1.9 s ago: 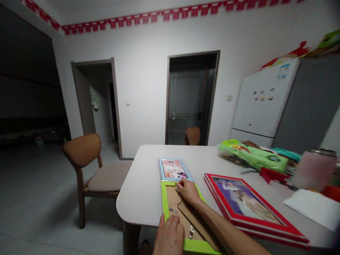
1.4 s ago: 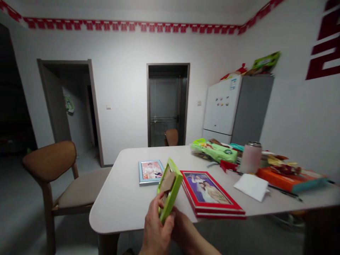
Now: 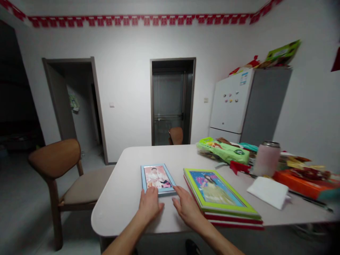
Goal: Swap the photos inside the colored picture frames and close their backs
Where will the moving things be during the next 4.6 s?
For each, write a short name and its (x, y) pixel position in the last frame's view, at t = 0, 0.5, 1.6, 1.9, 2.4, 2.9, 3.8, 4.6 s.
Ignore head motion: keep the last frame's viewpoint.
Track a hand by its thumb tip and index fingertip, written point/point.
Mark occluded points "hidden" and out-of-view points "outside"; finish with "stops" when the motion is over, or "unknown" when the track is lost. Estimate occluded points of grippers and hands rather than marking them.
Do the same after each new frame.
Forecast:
light blue picture frame: (158, 178) (156, 203) (158, 208) (158, 209) (158, 209) (159, 208) (161, 210) (158, 206)
pink photo with cream paper back: (157, 178) (156, 200) hidden hidden hidden hidden hidden hidden
left hand: (161, 204)/(159, 190) (167, 228)/(174, 214) (142, 242)/(136, 221) (145, 245)/(143, 221) (147, 248)/(148, 226) (148, 246)/(150, 218) (149, 248)/(149, 221) (151, 244)/(151, 223)
right hand: (175, 200)/(172, 188) (177, 208)/(176, 197) (165, 224)/(154, 210) (163, 227)/(154, 220) (152, 216)/(150, 213) (146, 203)/(145, 204) (164, 192)/(162, 193) (161, 213)/(160, 203)

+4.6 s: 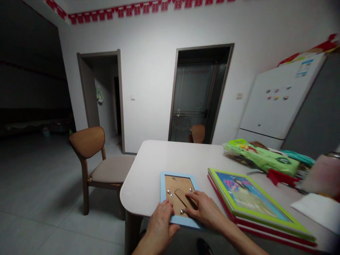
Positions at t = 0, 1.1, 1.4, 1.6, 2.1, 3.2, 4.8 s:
light blue picture frame: (181, 198) (183, 200) (185, 200) (185, 199) (195, 195) (192, 206) (195, 207)
brown backing board of the blue frame: (181, 197) (143, 193) (146, 195) (147, 194) (143, 194) stops
pink photo with cream paper back: hidden (184, 198) (184, 198) (184, 198) (183, 183) (174, 193) hidden
left hand: (176, 230)/(177, 212) (133, 196)/(133, 186) (132, 199)/(132, 188) (147, 198)/(148, 187) (188, 201)/(191, 186) (157, 204)/(164, 192) (183, 236)/(184, 223)
right hand: (187, 205)/(184, 196) (198, 200)/(198, 192) (202, 199)/(201, 188) (203, 196)/(203, 184) (202, 190)/(204, 178) (186, 194)/(185, 180) unknown

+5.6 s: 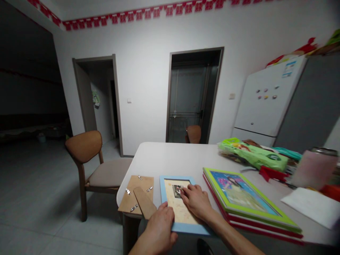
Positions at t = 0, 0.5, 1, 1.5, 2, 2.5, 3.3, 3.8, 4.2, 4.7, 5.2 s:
light blue picture frame: (184, 203) (185, 202) (185, 202) (185, 202) (183, 203) (182, 203) (178, 201) (177, 202) (177, 205) (177, 205) (194, 185)
brown backing board of the blue frame: (138, 196) (139, 195) (162, 192) (182, 201) (182, 201) (182, 201) (177, 198) (178, 199) (177, 204) (177, 204) (192, 178)
pink photo with cream paper back: (182, 200) (183, 193) (183, 193) hidden hidden hidden hidden hidden hidden hidden hidden
left hand: (176, 239)/(177, 221) (124, 217)/(130, 199) (156, 211)/(160, 197) (180, 221)/(181, 220) (184, 238)/(181, 224) (183, 234)/(179, 219) (176, 230)/(174, 215) (176, 234)/(175, 213) (174, 241)/(173, 214) (177, 246)/(176, 215) (193, 206)/(191, 197)
right hand: (183, 192)/(183, 189) (143, 213)/(144, 198) (177, 212)/(172, 194) (198, 215)/(192, 208) (194, 199)/(190, 196) (195, 199)/(191, 197) (181, 209)/(172, 203) (171, 202)/(163, 203) (171, 183)/(172, 186) (173, 180)/(174, 183) (193, 196)/(182, 196)

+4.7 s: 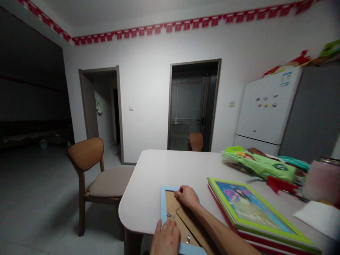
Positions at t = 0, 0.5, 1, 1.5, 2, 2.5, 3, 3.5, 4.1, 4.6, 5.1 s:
green picture frame: (250, 208) (250, 208) (250, 208) (280, 235) (196, 188) (193, 189) stops
light blue picture frame: (183, 219) (201, 197) (260, 193) (256, 202) (189, 175) (179, 170) (179, 170) (179, 170) (177, 169) (199, 193) (202, 235)
brown backing board of the blue frame: (183, 217) (194, 189) hidden hidden hidden hidden hidden hidden hidden hidden (205, 233)
pink photo with cream paper back: hidden hidden (283, 195) (276, 203) (200, 170) (182, 168) (182, 168) (179, 168) (177, 168) (210, 199) hidden
stack of red picture frames: (258, 242) (258, 242) (258, 242) (272, 245) (193, 196) (182, 186) stops
left hand: outside/(182, 229) (201, 220)/(198, 210) (243, 209)/(234, 193) (241, 222)/(235, 207) (179, 193)/(178, 181) (165, 183)/(161, 173) (206, 176)/(188, 144) (167, 150)/(185, 171) (170, 183)/(175, 189) (204, 210)/(196, 198) outside/(220, 253)
right hand: (177, 191)/(178, 194) (200, 209)/(188, 208) (277, 199)/(268, 188) (289, 211)/(279, 218) (204, 183)/(204, 181) (199, 174)/(200, 169) (210, 171)/(209, 142) (203, 151)/(199, 173) (180, 186)/(177, 179) (206, 189)/(203, 175) (231, 230)/(218, 210)

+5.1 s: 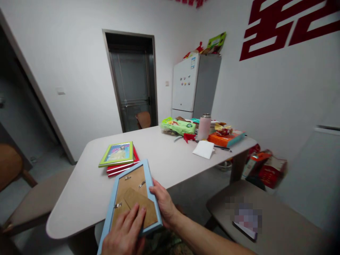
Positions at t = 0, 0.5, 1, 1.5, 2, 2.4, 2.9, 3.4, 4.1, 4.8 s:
light blue picture frame: (131, 203) (133, 194) (133, 193) (131, 193) (134, 193) (133, 193) (130, 193) (130, 194) (131, 196) (135, 193)
brown backing board of the blue frame: (133, 200) (124, 195) (123, 193) (121, 192) (126, 195) (124, 195) (122, 195) (121, 197) (119, 196) (82, 213)
left hand: (135, 230)/(144, 208) (149, 214)/(151, 202) (149, 213)/(149, 202) (135, 229)/(133, 209) (116, 204)/(112, 190) (116, 205)/(112, 191) (116, 204)/(114, 191) (116, 206)/(113, 190) (117, 200)/(114, 190) (71, 214)/(72, 208)
right hand: (149, 187)/(143, 176) (145, 182)/(140, 177) (132, 165)/(131, 158) (137, 160)/(134, 155) (145, 180)/(142, 179) (137, 178)/(134, 177) (118, 196)/(117, 196) (139, 207)/(134, 206) (136, 191)/(133, 186) (147, 181)/(147, 173)

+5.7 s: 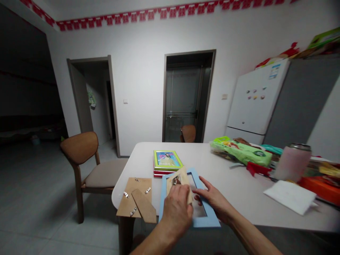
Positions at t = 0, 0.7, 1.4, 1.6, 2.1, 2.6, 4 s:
light blue picture frame: (187, 199) (189, 206) (186, 206) (186, 206) (188, 209) (188, 210) (189, 203)
brown backing board of the blue frame: (137, 198) (137, 198) (137, 198) (137, 198) (137, 198) (137, 198) (151, 193)
pink photo with cream paper back: (178, 184) (161, 199) (159, 198) (161, 180) (194, 200) (190, 199) (188, 198)
left hand: (189, 204)/(191, 185) (147, 206)/(146, 202) (161, 221)/(166, 203) (156, 197)/(160, 185) (172, 209)/(166, 193) (182, 232)/(175, 205) (146, 215)/(149, 198)
right hand: (194, 188)/(198, 177) (204, 198)/(203, 192) (190, 195)/(188, 187) (180, 195)/(176, 189) (200, 192)/(195, 184) (198, 190)/(192, 188) (169, 211)/(161, 191)

